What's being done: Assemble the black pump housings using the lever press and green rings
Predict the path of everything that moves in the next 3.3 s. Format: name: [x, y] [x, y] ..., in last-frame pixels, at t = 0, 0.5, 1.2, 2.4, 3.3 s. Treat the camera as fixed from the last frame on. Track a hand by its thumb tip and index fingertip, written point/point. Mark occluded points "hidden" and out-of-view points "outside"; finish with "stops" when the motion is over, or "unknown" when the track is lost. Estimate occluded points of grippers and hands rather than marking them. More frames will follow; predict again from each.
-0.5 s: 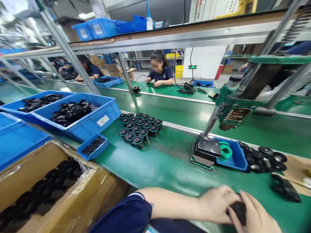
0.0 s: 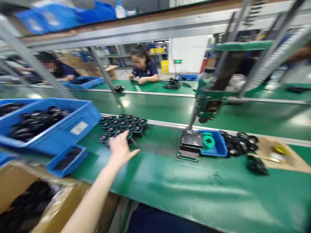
black pump body with green ring: [301, 208] outside hidden hidden hidden
black pump body with green ring: [128, 150] [137, 154] [189, 170] [183, 168] [186, 170]
black pump cover with spout: [257, 165] [254, 160] [225, 181] [188, 162] [191, 164]
left hand: [138, 148]/[128, 133] [143, 157]/[138, 144] [191, 183]/[186, 160] [191, 181]/[189, 162] [189, 180]/[192, 165]

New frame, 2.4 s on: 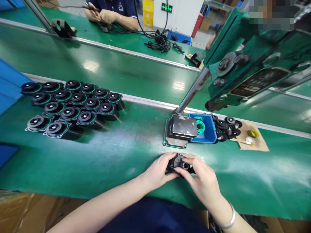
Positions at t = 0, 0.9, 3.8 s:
left hand: [178, 174]/[177, 155] [176, 173]/[182, 160] unknown
right hand: [180, 168]/[183, 163] [180, 168]/[184, 163] outside

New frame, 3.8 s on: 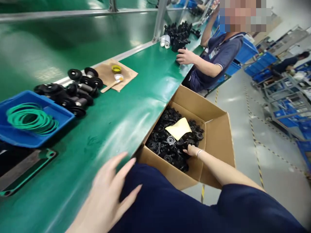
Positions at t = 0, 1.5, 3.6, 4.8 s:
bunch of black pump covers: hidden [180, 142] hidden [105, 119]
right hand: [182, 147]/[184, 149] [180, 134]/[175, 138] unknown

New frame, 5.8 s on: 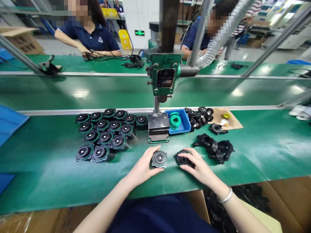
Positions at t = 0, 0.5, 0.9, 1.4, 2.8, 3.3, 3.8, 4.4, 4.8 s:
black pump body with green ring: [159, 159] [161, 158] [157, 160] [153, 158] [158, 117] [157, 118] [156, 125] [217, 176] [280, 148]
black pump cover with spout: [184, 159] [172, 148] [157, 153] [158, 155] [159, 110] [159, 111] [159, 118] [227, 179] [295, 147]
left hand: [162, 169]/[160, 149] [164, 169]/[159, 150] [164, 168]/[160, 150] [164, 168]/[159, 150] [165, 122]/[159, 107] [166, 122]/[160, 107] [166, 132]/[160, 115] [158, 149]/[160, 135] [142, 125]/[143, 116]
right hand: [181, 164]/[179, 156] [176, 151]/[175, 147] [166, 159]/[163, 152] [164, 160]/[161, 153] unknown

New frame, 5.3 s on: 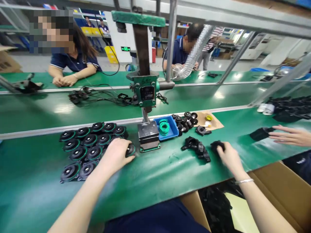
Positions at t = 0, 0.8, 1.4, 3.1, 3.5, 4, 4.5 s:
black pump body with green ring: [129, 150] [152, 165] [143, 167] [145, 126] [145, 124] stops
black pump cover with spout: [217, 148] [167, 157] [147, 161] [146, 120] [148, 118] [149, 118] [150, 117]
left hand: [133, 155]/[132, 146] [157, 177]/[150, 157] [157, 177]/[151, 158] [154, 130]/[148, 117] [154, 129]/[147, 117] stops
right hand: [220, 147]/[221, 146] [169, 159]/[170, 156] [151, 167]/[149, 159] unknown

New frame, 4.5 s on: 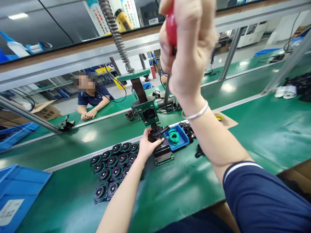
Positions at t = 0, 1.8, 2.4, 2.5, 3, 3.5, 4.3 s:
black pump body with green ring: [155, 137] hidden [247, 121] [247, 121] hidden hidden hidden
black pump cover with spout: [157, 131] hidden [252, 116] [252, 116] hidden hidden hidden
black pump body with green ring: [126, 173] [128, 173] [165, 175] [167, 174] [169, 174] [169, 174] [162, 178]
black pump cover with spout: [218, 159] [218, 159] [216, 173] [205, 179] [188, 174] [187, 171] [168, 172]
left hand: [163, 139]/[154, 130] [133, 176]/[130, 160] [170, 183]/[162, 164] [172, 183]/[162, 163] [173, 184]/[164, 168] stops

